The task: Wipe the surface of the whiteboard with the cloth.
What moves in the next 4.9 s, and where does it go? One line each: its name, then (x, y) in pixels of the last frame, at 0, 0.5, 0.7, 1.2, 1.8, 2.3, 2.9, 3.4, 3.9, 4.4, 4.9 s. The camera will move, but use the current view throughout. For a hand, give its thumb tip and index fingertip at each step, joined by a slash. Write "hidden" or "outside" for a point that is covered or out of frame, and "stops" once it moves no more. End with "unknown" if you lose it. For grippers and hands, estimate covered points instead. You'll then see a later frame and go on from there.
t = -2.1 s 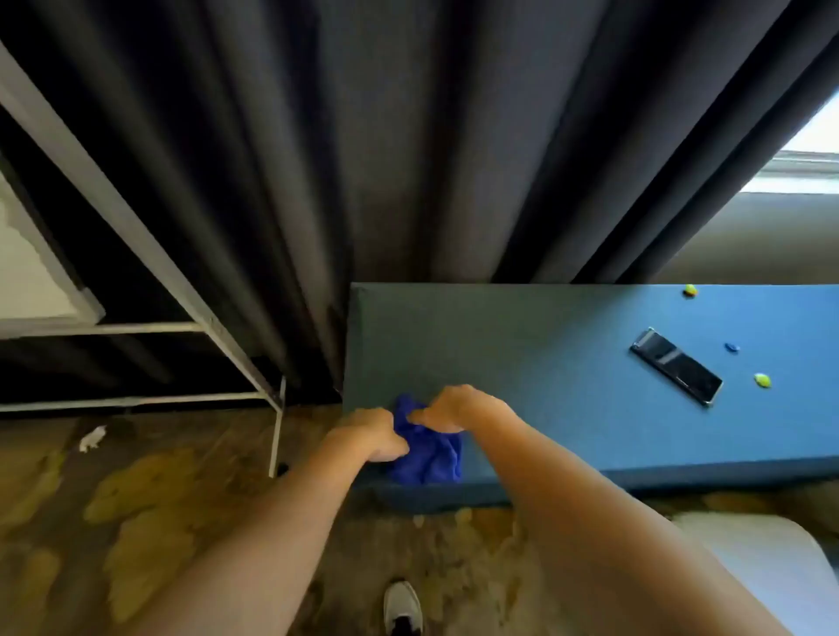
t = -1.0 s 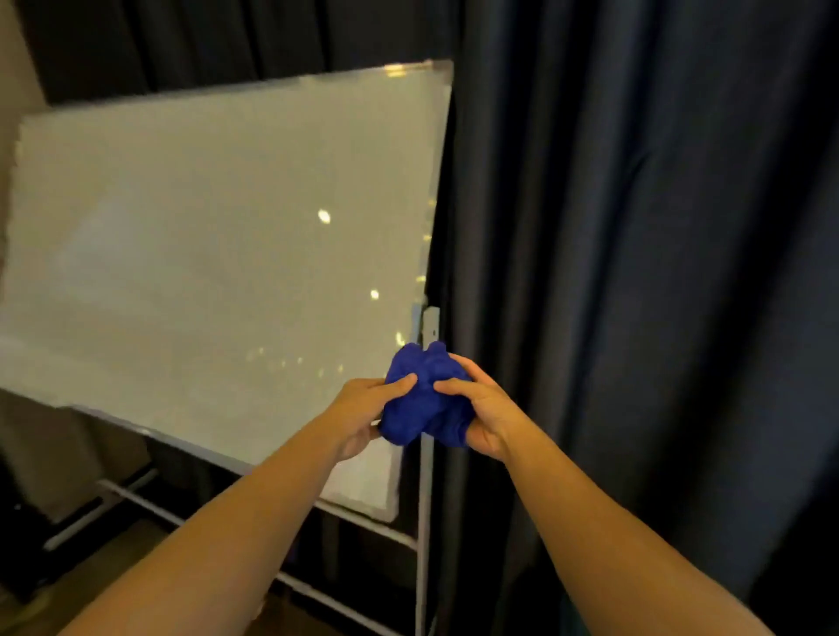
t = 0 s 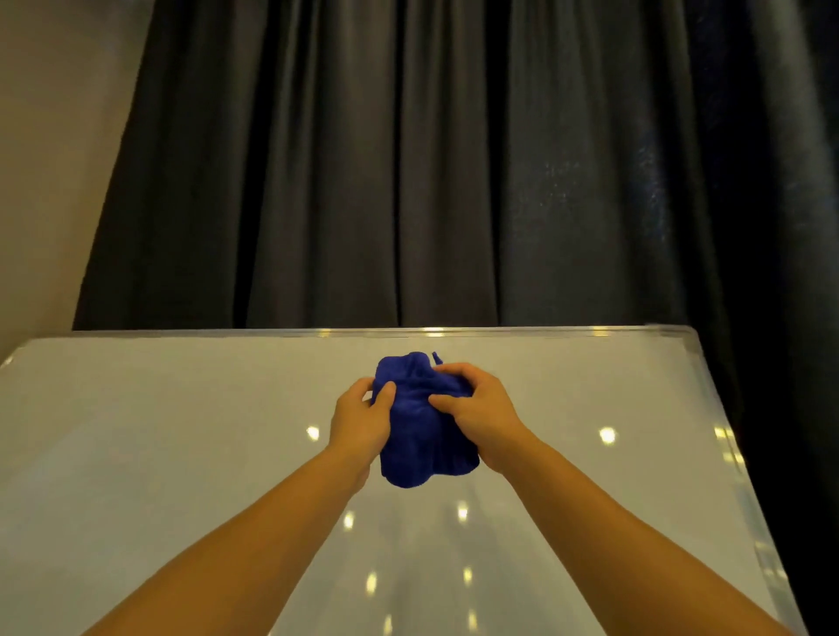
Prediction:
blue cloth: (422, 420) (392, 342) (394, 340) (458, 344) (481, 344) (424, 353) (423, 362) (416, 359) (591, 349) (635, 358) (663, 416)
left hand: (388, 382)/(394, 384) (380, 316)/(376, 325) (379, 314)/(381, 314) (374, 317)/(363, 341) (378, 318)/(368, 344) (379, 319)/(369, 345) (390, 341)/(382, 339) (383, 340)/(379, 335) (494, 353)/(478, 336) (554, 360)/(542, 327) (612, 382)/(602, 338)
right hand: (432, 396)/(431, 369) (406, 334)/(400, 313) (398, 332)/(395, 307) (451, 329)/(463, 328) (452, 325)/(477, 311) (387, 350)/(409, 319) (386, 369)/(405, 334) (404, 367)/(406, 338) (570, 349)/(583, 319) (597, 353)/(623, 321) (640, 425)/(675, 390)

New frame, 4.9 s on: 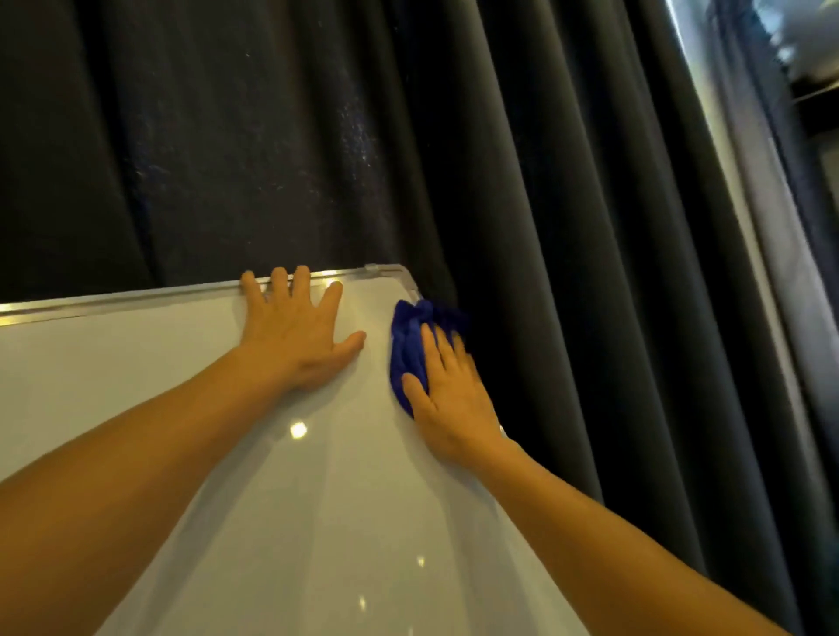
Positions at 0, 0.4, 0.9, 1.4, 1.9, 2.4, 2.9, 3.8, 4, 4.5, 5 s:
blue cloth: (422, 354) (541, 568) outside outside outside outside outside outside outside outside outside
left hand: (361, 329)/(332, 276) (455, 409)/(470, 369) (542, 569)/(559, 507) outside/(618, 618) outside outside outside outside outside outside unknown
right hand: (403, 373)/(426, 321) (493, 593)/(554, 538) outside outside outside outside outside outside outside outside outside

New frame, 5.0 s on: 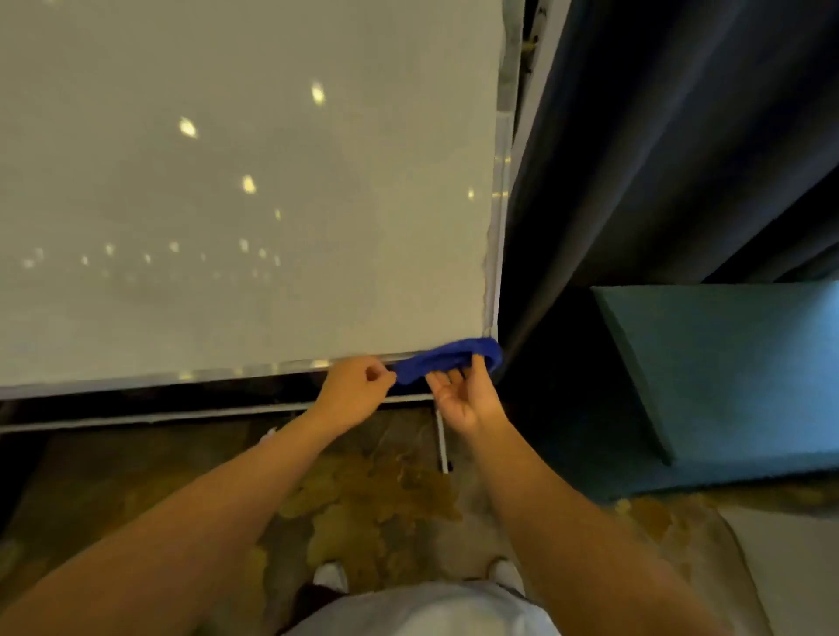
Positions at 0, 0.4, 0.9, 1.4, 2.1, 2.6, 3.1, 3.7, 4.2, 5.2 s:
blue cloth: (446, 359) (504, 339) (494, 298) (482, 234) (491, 292) (413, 311) (350, 338) (311, 333) (289, 354) (236, 366)
left hand: (391, 374)/(392, 384) (388, 337)/(394, 342) (381, 330)/(405, 328) (370, 334)/(390, 329) (420, 340)/(427, 317) (411, 353)/(426, 317) (403, 380)/(420, 326) (391, 355)/(408, 341) (338, 373)/(366, 327) (289, 384)/(320, 332)
right hand: (464, 347)/(443, 349) (500, 331)/(487, 329) (485, 303)/(482, 288) (461, 258)/(455, 242) (506, 293)/(496, 292) (408, 306)/(401, 335) (419, 362)/(365, 380) (325, 360)/(291, 376) (320, 363)/(241, 361) (257, 380)/(166, 372)

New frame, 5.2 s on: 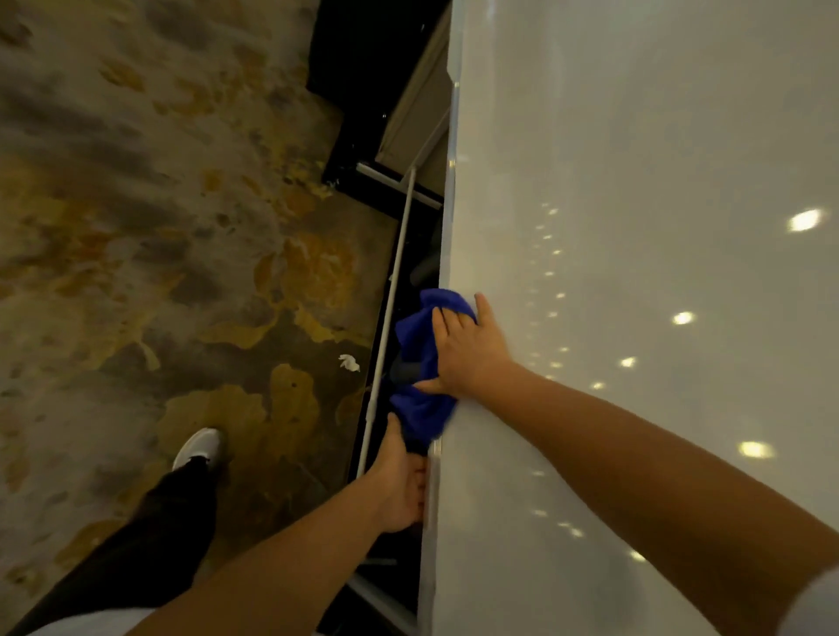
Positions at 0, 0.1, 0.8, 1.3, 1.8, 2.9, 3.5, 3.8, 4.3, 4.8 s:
blue cloth: (430, 361) (430, 315) (438, 269) (447, 156) (446, 132) (475, 35) (472, 14) (473, 6) (485, 3) (484, 4)
left hand: (399, 410)/(452, 454) (397, 391)/(450, 445) (419, 292)/(461, 345) (427, 200)/(458, 251) (436, 160)/(466, 203) (453, 24)/(478, 53) (459, 11)/(478, 39) (458, 12)/(477, 32) (467, 7)/(488, 33) outside/(488, 25)
right hand: (411, 379)/(436, 303) (411, 340)/(440, 272) (425, 271)/(434, 244) (448, 159)/(450, 147) (448, 141)/(448, 125) (464, 38)/(472, 22) (464, 30)/outside (465, 8)/outside (485, 6)/outside outside/(493, 3)

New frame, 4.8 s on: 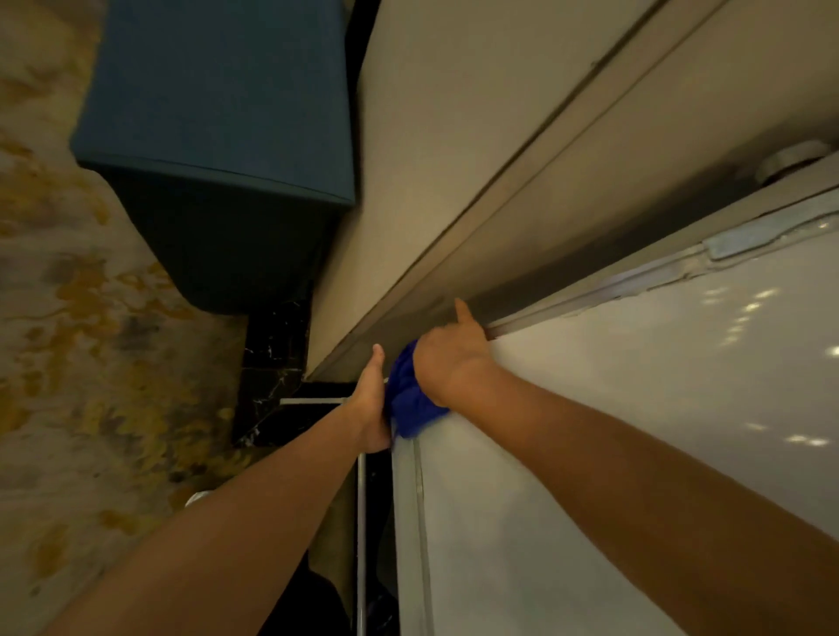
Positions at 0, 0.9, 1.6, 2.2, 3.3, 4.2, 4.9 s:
blue cloth: (417, 391) (611, 311) (570, 307) outside outside hidden hidden
left hand: (382, 344)/(433, 379) (533, 275)/(542, 307) (540, 280)/(554, 298) outside outside unknown
right hand: (421, 366)/(435, 360) (607, 326)/(644, 259) (551, 325)/(613, 258) unknown

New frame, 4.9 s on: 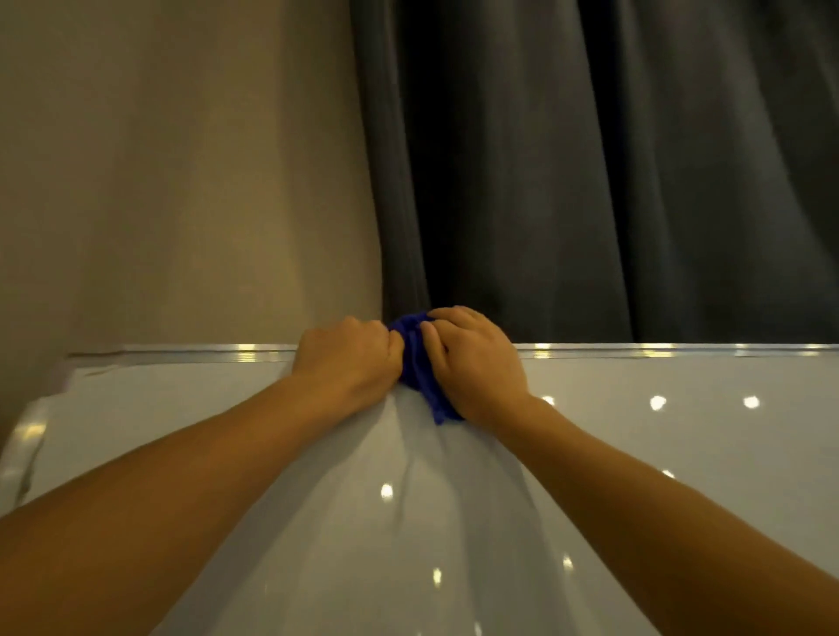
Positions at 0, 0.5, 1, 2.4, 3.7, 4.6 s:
blue cloth: (426, 361) (594, 364) (697, 357) outside outside outside
left hand: (399, 327)/(376, 343) (553, 324)/(528, 349) (667, 314)/(631, 338) outside/(819, 346) outside outside
right hand: (427, 326)/(427, 337) (583, 317)/(596, 349) (707, 318)/(673, 319) outside outside outside

